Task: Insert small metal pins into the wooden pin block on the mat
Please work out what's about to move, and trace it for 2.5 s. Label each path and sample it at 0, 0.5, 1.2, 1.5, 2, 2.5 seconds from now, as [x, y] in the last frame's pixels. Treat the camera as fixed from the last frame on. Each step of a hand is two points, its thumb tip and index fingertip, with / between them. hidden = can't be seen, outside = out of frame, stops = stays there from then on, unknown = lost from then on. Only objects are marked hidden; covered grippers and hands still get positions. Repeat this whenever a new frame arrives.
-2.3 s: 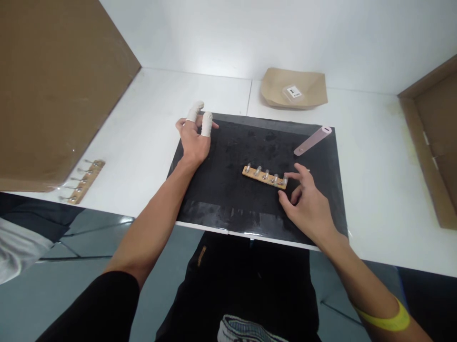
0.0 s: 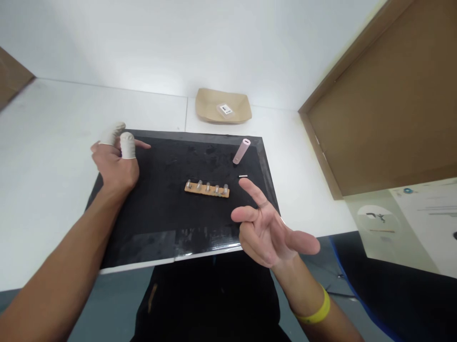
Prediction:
right hand: [315, 247]/[248, 179] [308, 252]/[247, 181] [231, 202]/[241, 164] [221, 199]/[233, 160] [220, 195]/[227, 158] [221, 195]/[225, 161]

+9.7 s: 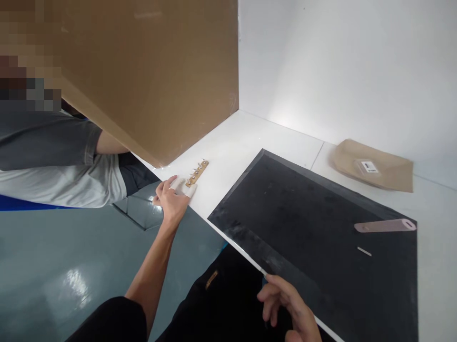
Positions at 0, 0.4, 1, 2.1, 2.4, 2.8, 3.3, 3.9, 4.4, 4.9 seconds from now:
wooden pin block: [197, 173] [197, 173] [197, 173] [297, 195] [306, 203] [296, 205] stops
left hand: [188, 187]/[181, 179] [196, 196]/[173, 179] [198, 233]/[169, 206] [272, 322]/[251, 239] [278, 313]/[258, 239] [275, 301]/[257, 231] [282, 233]/[278, 210] [287, 223]/[278, 196] [288, 235]/[270, 193] [294, 229]/[273, 185]
right hand: outside/[270, 276] [235, 205]/[231, 189] [214, 167]/[206, 161] [305, 207]/[312, 206] [301, 217]/[309, 225] [287, 240]/[296, 247] [322, 223]/[338, 198] [312, 211]/[321, 183] stops

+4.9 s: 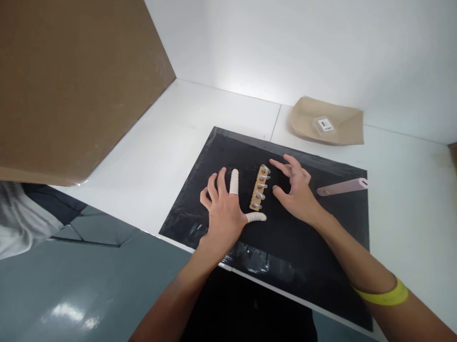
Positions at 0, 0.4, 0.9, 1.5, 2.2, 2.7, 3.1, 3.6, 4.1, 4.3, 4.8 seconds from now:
wooden pin block: [260, 188] [260, 188] [260, 188] [260, 188] [260, 188] [260, 188] [258, 188] [261, 189] [269, 195] [271, 200] [273, 202]
pink flat stick tool: [343, 187] [343, 187] [343, 187] [343, 187] [343, 187] [343, 187] [343, 187] [343, 186] [343, 186] [358, 202] [364, 213]
left hand: [263, 211]/[233, 171] [261, 209]/[232, 170] [260, 211]/[230, 171] [256, 208]/[226, 172] [260, 226]/[231, 178] [265, 229]/[235, 180] [263, 225]/[233, 179] [261, 223]/[232, 178] [262, 219]/[235, 175] [263, 220]/[237, 176] [264, 220]/[243, 176]
right hand: [275, 187]/[280, 157] [274, 185]/[279, 157] [276, 185]/[278, 157] [275, 184]/[272, 167] [276, 187]/[269, 168] [272, 185]/[260, 165] [269, 185]/[257, 167] [271, 184]/[262, 170] [282, 196]/[276, 178] [281, 202]/[280, 184] [277, 204]/[292, 167]

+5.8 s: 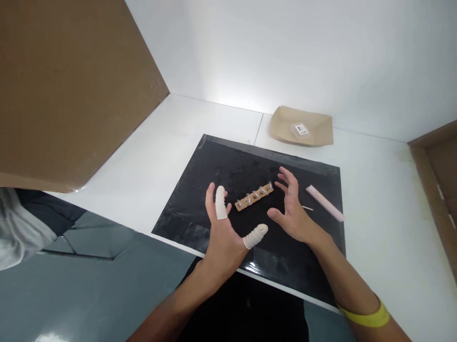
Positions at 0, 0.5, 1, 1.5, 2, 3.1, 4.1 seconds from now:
wooden pin block: [254, 197] [254, 196] [255, 189] [256, 182] stops
left hand: [265, 224]/[222, 185] [267, 220]/[224, 181] [264, 211]/[223, 165] [230, 172]/[224, 149] [192, 188]/[211, 163] [203, 227]/[296, 210] [301, 324]/[283, 199]
right hand: [266, 211]/[281, 168] [272, 210]/[281, 171] [286, 211]/[283, 175] [291, 206]/[288, 177] [416, 259]/[332, 205] unknown

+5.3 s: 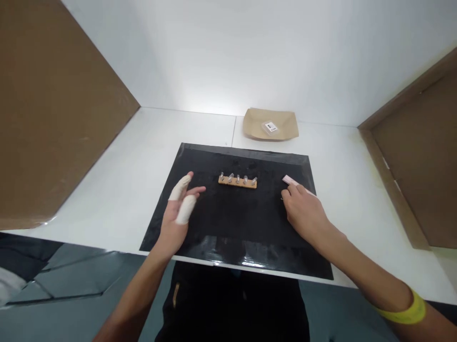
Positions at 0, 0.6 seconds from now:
left hand: [191, 194]/[192, 175] [222, 181]/[224, 178]

